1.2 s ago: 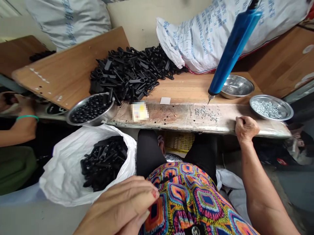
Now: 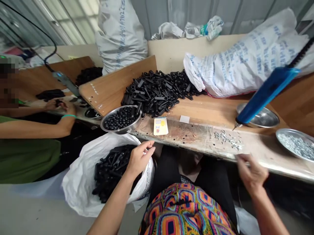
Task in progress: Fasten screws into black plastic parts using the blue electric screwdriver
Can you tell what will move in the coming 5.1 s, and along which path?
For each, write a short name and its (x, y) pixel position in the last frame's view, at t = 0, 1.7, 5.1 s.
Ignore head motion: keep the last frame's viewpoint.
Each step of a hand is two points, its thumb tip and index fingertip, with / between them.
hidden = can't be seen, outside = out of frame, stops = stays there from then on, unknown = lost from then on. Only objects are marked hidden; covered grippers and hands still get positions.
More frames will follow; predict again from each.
small yellow and white notepad: (160, 126) (150, 144) (45, 204)
white sack of black plastic parts: (109, 173) (109, 173) (49, 196)
left hand: (140, 148)/(141, 145) (131, 139)/(134, 144) outside
right hand: (221, 157)/(222, 157) (148, 140)/(149, 148) (62, 187)/(70, 191)

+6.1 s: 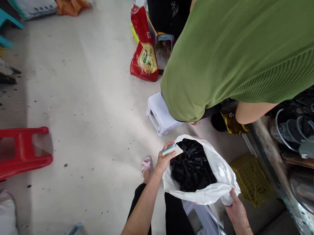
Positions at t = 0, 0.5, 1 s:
small yellow and white notepad: (173, 150) (207, 179) (206, 186)
white sack of black plastic parts: (199, 170) (197, 176) (201, 186)
left hand: (162, 153)/(161, 145) (204, 190)/(203, 169) (170, 159)/(159, 141)
right hand: (216, 188)/(212, 186) (221, 196)/(216, 192) (226, 201)/(222, 199)

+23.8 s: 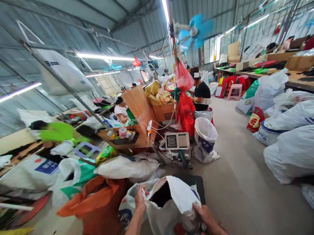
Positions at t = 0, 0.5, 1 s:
white sack of black plastic parts: (169, 206) (173, 211) (175, 210)
left hand: (127, 184)/(133, 190) (116, 192)/(120, 191) (123, 190)/(123, 187)
right hand: (179, 206)/(179, 215) (188, 208)/(189, 198) (222, 199)/(223, 200)

